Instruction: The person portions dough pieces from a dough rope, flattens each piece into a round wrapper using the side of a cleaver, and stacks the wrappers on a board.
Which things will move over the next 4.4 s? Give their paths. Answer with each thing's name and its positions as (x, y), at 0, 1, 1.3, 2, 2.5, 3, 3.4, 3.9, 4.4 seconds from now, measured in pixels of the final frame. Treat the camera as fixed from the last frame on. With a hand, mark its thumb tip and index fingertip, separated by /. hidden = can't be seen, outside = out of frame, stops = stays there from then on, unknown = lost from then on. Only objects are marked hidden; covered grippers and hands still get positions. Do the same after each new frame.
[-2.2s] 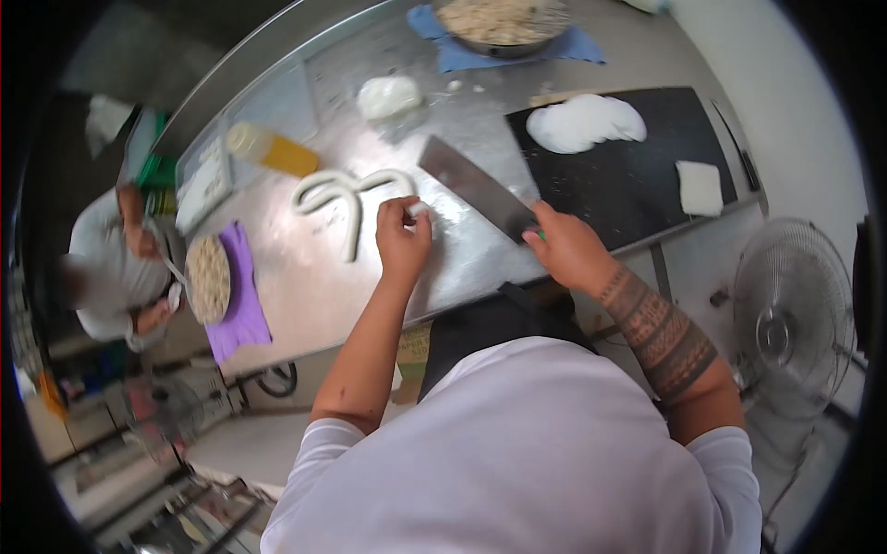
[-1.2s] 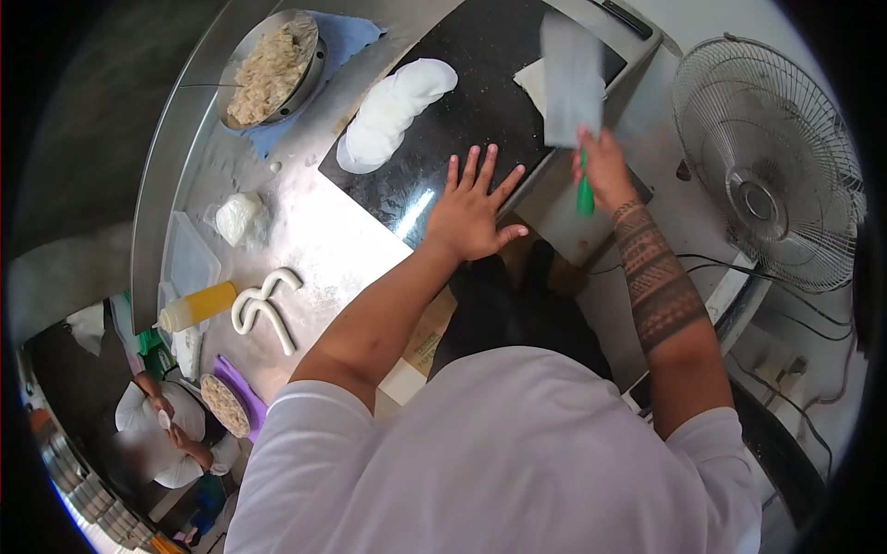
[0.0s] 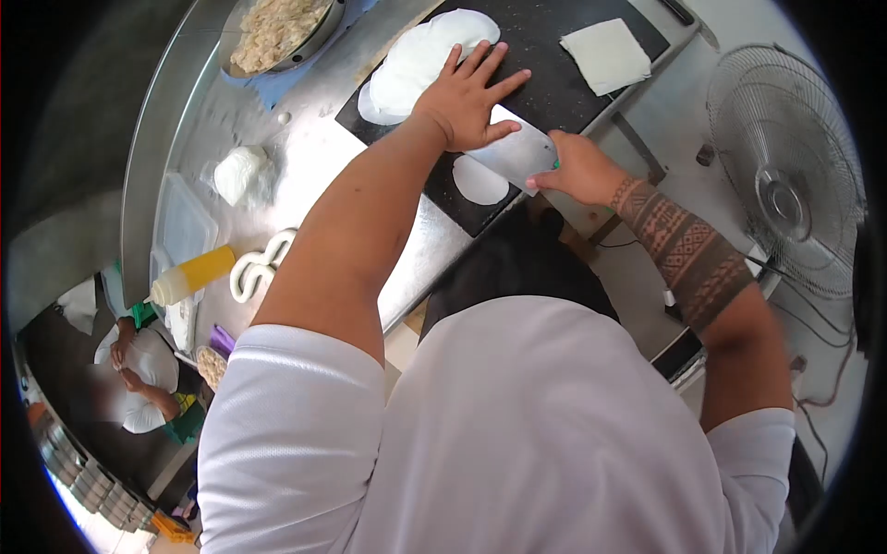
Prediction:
green-handled cleaver: (518, 150) (545, 154) (533, 200) (539, 206) (553, 175) (525, 128) (533, 204) (564, 210) (338, 221)
small white dough piece: (480, 179) (480, 179) (480, 179) (480, 179) (480, 179) (488, 183) (565, 49) hidden hidden
left hand: (517, 124)/(533, 72) (545, 136)/(562, 79) (535, 183)/(564, 126) (544, 186)/(574, 136) (517, 104)/(504, 94) (462, 157)/(464, 135) (489, 19)/outside (420, 75)/(413, 60) (311, 242)/(294, 248)
right hand: (536, 196)/(551, 163) (557, 181)/(567, 150) (548, 238)/(553, 203) (542, 241)/(554, 208) (575, 219)/(590, 201) (539, 170)/(555, 155) (559, 248)/(572, 228) (585, 265)/(595, 245) (395, 230)/(391, 205)

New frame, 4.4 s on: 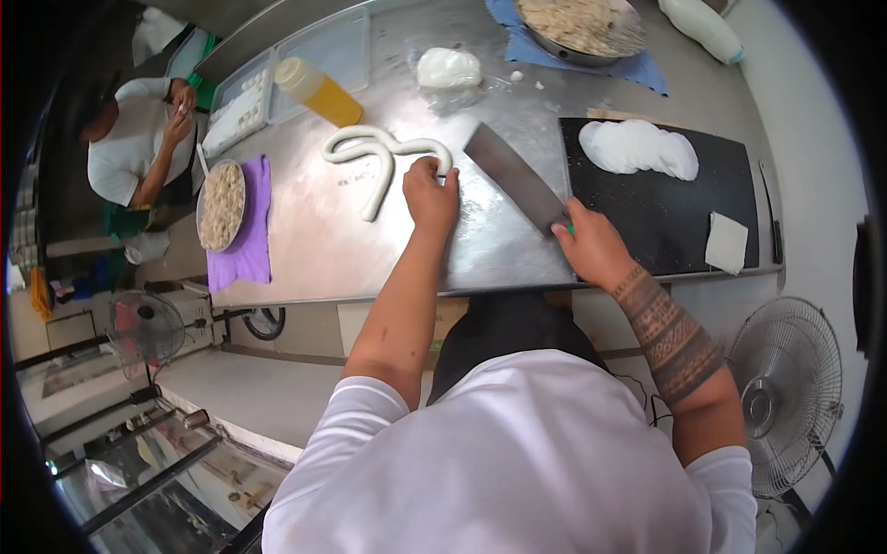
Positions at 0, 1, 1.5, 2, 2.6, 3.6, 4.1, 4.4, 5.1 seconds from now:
green-handled cleaver: (520, 183) (638, 275) (688, 288) (709, 275) (617, 316) (655, 251) (657, 261) (619, 301) (642, 292)
small white dough piece: hidden (555, 212) hidden hidden hidden (639, 252) stops
left hand: (455, 174)/(436, 164) (550, 219)/(554, 203) (636, 281)/(650, 249) (656, 305)/(687, 265) (632, 307)/(664, 281) (664, 237)/(697, 215) (668, 248)/(701, 229) (632, 296)/(673, 283) (657, 279)/(696, 267)
right hand: (558, 229)/(566, 211) (624, 310)/(631, 308) (675, 328)/(679, 327) (691, 298)/(686, 303) (613, 342)/(620, 323) (649, 273)/(666, 269) (647, 285)/(661, 277) (608, 321)/(624, 310) (630, 311)/(641, 301)

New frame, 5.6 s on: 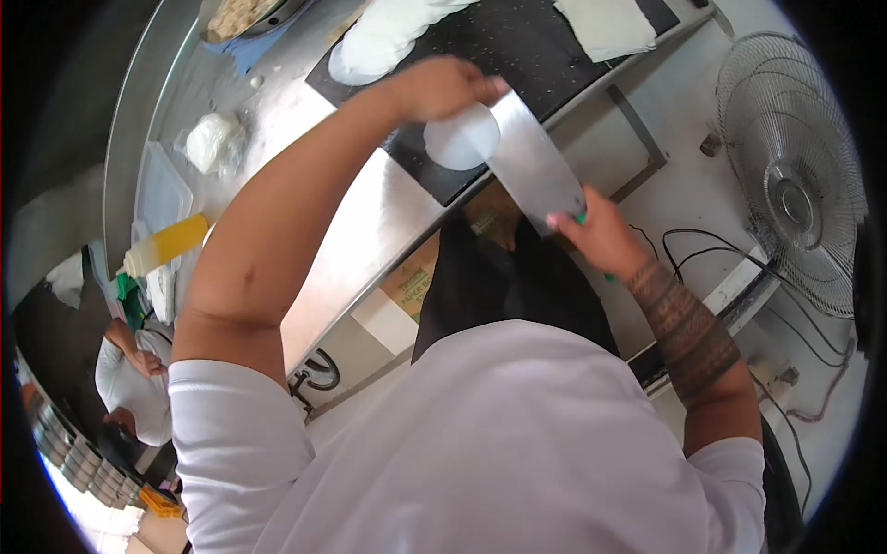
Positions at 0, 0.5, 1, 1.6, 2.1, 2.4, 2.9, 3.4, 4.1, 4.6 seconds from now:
green-handled cleaver: (536, 166) (532, 87) (524, 167) (495, 157) (328, 180) (311, 250) (315, 224) (553, 169) (602, 72) (515, 200)
small white dough piece: (462, 137) (443, 136) outside hidden hidden hidden hidden hidden hidden hidden
small white dough piece: hidden hidden hidden hidden hidden (297, 259) (282, 255) (453, 161) hidden hidden
left hand: (505, 91)/(476, 89) (427, 113)/(417, 102) outside (306, 169)/(262, 182) (309, 233)/(295, 234) (312, 256)/(295, 255) (293, 252)/(276, 247) (451, 172)/(453, 157) (550, 174)/(554, 88) (515, 176)/(533, 113)
right hand: (551, 218)/(565, 197) (536, 141)/(555, 125) (547, 222)/(569, 206) (537, 209)/(543, 185) (378, 209)/(381, 179) (365, 241)/(355, 235) (381, 245)/(379, 218) (555, 221)/(561, 217) (604, 119)/(607, 123) (530, 235)/(538, 204)

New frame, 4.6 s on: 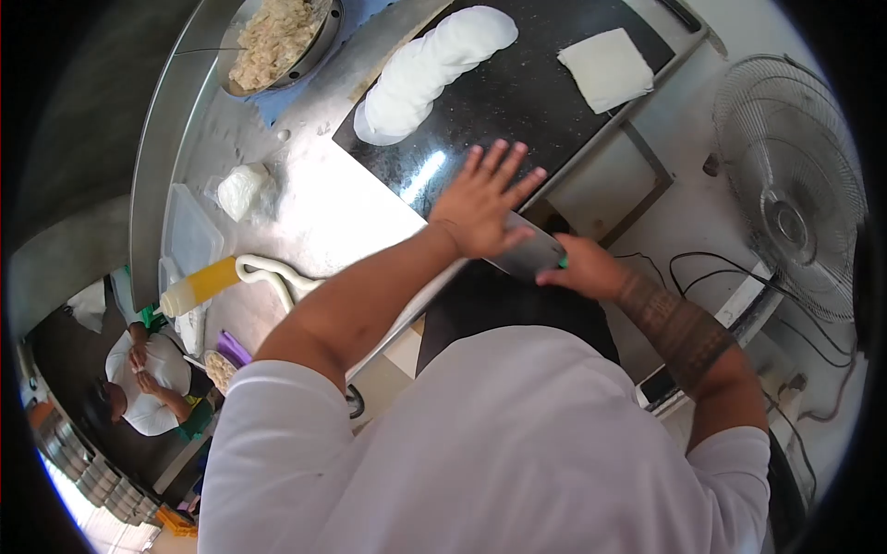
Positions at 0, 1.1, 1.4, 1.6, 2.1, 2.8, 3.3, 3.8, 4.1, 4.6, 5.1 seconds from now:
green-handled cleaver: (528, 249) (522, 164) (543, 206) (537, 158) (548, 170) (563, 142) (528, 218) (539, 227) (417, 233) (304, 321) (323, 309)
small white dough piece: hidden (476, 203) (476, 203) (476, 203) (476, 203) (467, 205) (551, 27) hidden hidden hidden hidden
left hand: (527, 228)/(541, 169) (519, 140)/(534, 82) (550, 185)/(573, 131) (534, 136)/(550, 79) (551, 140)/(570, 92) (455, 178)/(456, 159) outside (438, 134)/(427, 120) (336, 276)/(299, 293) (321, 313)/(313, 320) (315, 324)/(303, 324)
right hand: (543, 280)/(549, 249) (534, 194)/(550, 165) (549, 242)/(563, 211) (548, 193)/(568, 161) (554, 204)/(566, 178) (572, 194)/(586, 178) (553, 272)/(570, 255) (564, 279)/(573, 259) (470, 263)/(470, 235) (339, 298)/(333, 294) (369, 307)/(366, 295)

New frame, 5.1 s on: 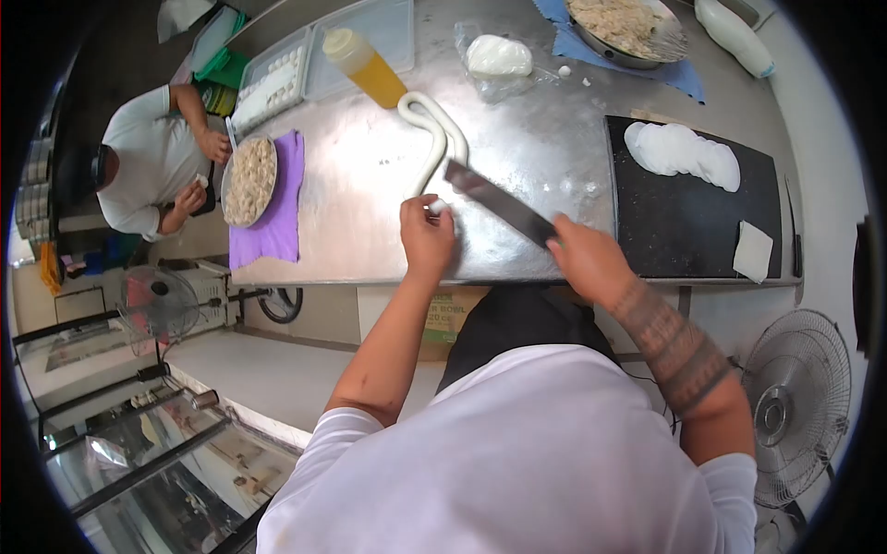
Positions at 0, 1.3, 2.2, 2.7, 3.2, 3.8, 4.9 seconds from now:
green-handled cleaver: (504, 206) (736, 279) (680, 275) (680, 289) (670, 300) (678, 299) (678, 304)
small white dough piece: (437, 206) hidden (689, 260) stops
left hand: (445, 210)/(433, 199) (692, 308)/(723, 271) (688, 260)/(716, 235) (690, 283)/(724, 261) (678, 291)/(716, 279) (691, 290)/(728, 280) (700, 254)/(675, 250)
right hand: (556, 244)/(559, 233) (725, 300)/(717, 304) (678, 301)/(690, 287) (671, 314)/(683, 300) (661, 320)/(673, 304) (668, 317)/(679, 306) (679, 347)/(688, 334)

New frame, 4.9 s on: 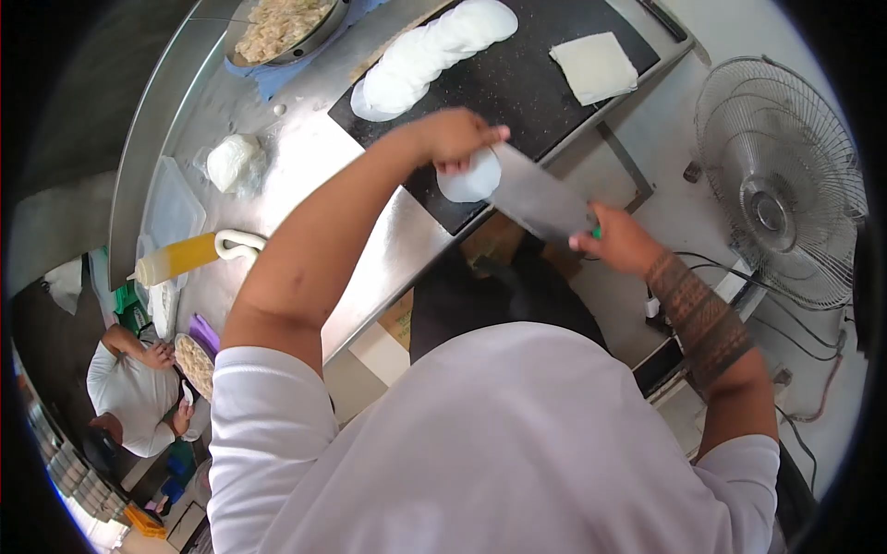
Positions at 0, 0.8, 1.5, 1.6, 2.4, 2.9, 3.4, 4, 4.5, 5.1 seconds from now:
green-handled cleaver: (541, 199) (477, 217) (547, 200) (522, 190) (283, 284) (451, 197) (557, 190) (590, 112) (525, 232) (515, 209)
small white dough piece: (468, 175) (471, 116) hidden hidden hidden hidden hidden hidden hidden hidden
small white dough piece: hidden hidden hidden hidden (287, 291) (351, 240) hidden hidden hidden hidden
left hand: (506, 139)/(482, 158) (462, 107)/(462, 78) (403, 105)/(388, 88) (365, 184)/(349, 170) (292, 292)/(282, 291) (353, 243)/(347, 235) (481, 202)/(476, 168) (550, 171)/(529, 96) (526, 215)/(546, 160) (511, 198)/(539, 144)
right hand: (574, 243)/(582, 215) (514, 264)/(528, 244) (565, 254)/(575, 239) (549, 242)/(558, 224) (320, 259)/(312, 256) (480, 248)/(488, 228) (569, 240)/(575, 238) (596, 151)/(600, 155) (537, 264)/(542, 239) (528, 241)/(539, 210)

